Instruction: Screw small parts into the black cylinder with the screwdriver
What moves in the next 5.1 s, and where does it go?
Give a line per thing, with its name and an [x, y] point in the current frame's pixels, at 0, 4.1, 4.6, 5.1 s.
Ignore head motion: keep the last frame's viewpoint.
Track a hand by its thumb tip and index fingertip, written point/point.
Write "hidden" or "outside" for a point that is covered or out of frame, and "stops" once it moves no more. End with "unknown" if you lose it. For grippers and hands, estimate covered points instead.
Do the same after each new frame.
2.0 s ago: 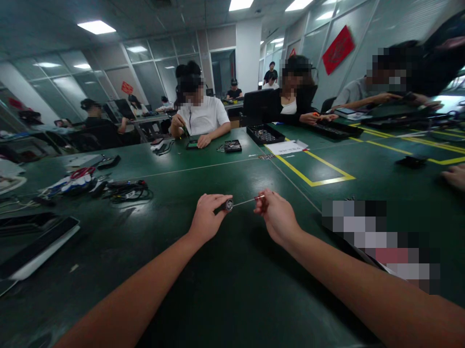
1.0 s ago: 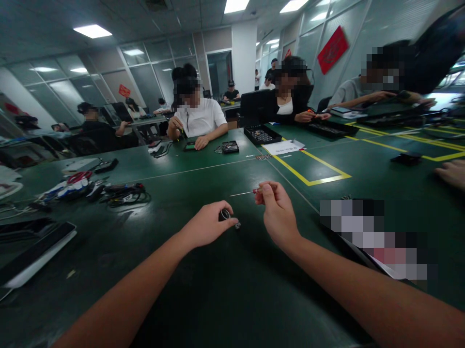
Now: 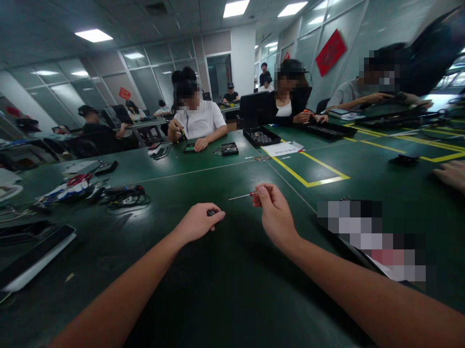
small red-handled screwdriver: [251, 194] [245, 202] [245, 202] [248, 195]
right hand: [260, 186]/[255, 189] [250, 191]/[246, 197] [250, 191]/[246, 197] [254, 190]/[251, 189]

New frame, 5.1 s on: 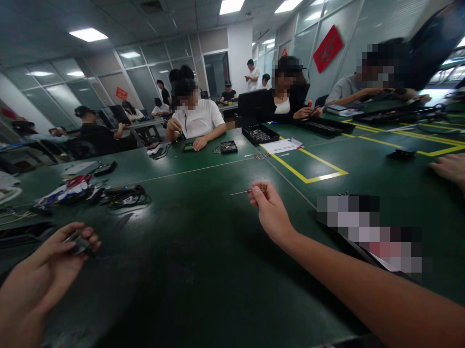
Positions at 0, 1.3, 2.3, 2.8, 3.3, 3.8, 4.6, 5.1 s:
small red-handled screwdriver: [248, 191] [246, 196] [244, 202] [243, 203] [245, 199] [250, 195] [247, 195] [246, 197]
left hand: [87, 236]/[84, 228] [232, 210]/[230, 194] stops
right hand: [254, 187]/[251, 186] [250, 190]/[248, 191] [249, 196]/[245, 203] [249, 195]/[244, 199] [249, 195]/[249, 194] [259, 184]/[256, 190] [253, 188]/[251, 192] [254, 189]/[250, 193]

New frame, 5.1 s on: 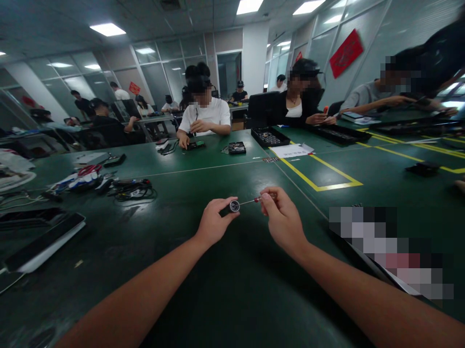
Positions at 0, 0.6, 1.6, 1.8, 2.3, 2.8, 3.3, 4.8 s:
small red-handled screwdriver: [256, 200] [255, 204] [254, 203] [255, 204] [253, 205] [261, 199] [253, 201] [246, 208]
right hand: [264, 193]/[259, 196] [264, 198]/[254, 197] [261, 195]/[257, 198] [263, 194]/[256, 197] [260, 198]/[258, 195] [270, 189]/[267, 194] [260, 197]/[256, 197] [249, 206]/[244, 209]

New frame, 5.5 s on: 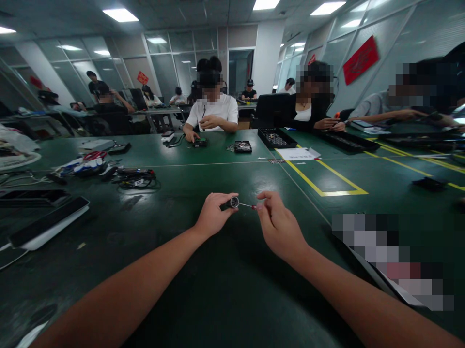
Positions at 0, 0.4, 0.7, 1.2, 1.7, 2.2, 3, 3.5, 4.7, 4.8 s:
small red-handled screwdriver: [254, 207] [265, 200] [261, 200] [259, 199] [258, 202] [257, 202] [256, 199] [262, 199] [257, 203] [256, 200]
right hand: [259, 205]/[255, 199] [277, 188]/[270, 197] [271, 190]/[267, 197] [267, 194]/[263, 197] [259, 197]/[261, 199] [270, 193]/[259, 200] [266, 195]/[262, 195] [270, 189]/[266, 195] [266, 196]/[262, 195] [264, 199]/[263, 194]

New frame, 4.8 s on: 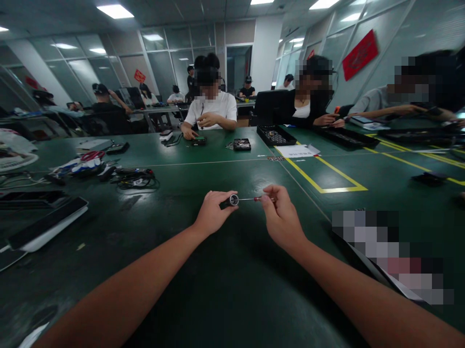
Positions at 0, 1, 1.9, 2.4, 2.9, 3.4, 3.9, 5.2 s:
right hand: [263, 196]/[262, 191] [266, 191]/[262, 193] [263, 192]/[257, 195] [273, 185]/[267, 193] [268, 187]/[264, 193] [265, 192]/[261, 194] stops

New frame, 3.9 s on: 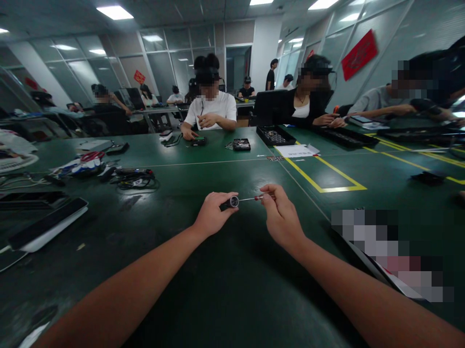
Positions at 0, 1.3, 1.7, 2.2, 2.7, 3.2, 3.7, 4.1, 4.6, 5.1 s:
black cylinder with silver rim: [230, 203] [229, 203] [229, 204] [231, 206] [230, 204] [229, 203] [226, 196] [247, 214] [257, 217] hidden
small red-handled screwdriver: [256, 198] [256, 199] [255, 196] [256, 200] [256, 199] [266, 196] [266, 184] stops
small round metal insert: [234, 201] [234, 201] [234, 203] [236, 205] [234, 204] [234, 202] [261, 217] [261, 217] hidden hidden
left hand: [236, 208]/[239, 195] [236, 209]/[239, 195] [235, 209]/[239, 195] [238, 211]/[241, 198] [236, 211]/[239, 198] [233, 207]/[237, 195] [232, 201]/[232, 189] [258, 221]/[254, 217] [265, 224]/[262, 217] [263, 220]/[263, 219]
right hand: [264, 194]/[260, 191] [263, 193]/[260, 193] [262, 194]/[260, 190] [263, 194]/[259, 193] [265, 191]/[259, 192] [275, 183]/[270, 191] [268, 185]/[267, 181] [271, 188]/[268, 181] stops

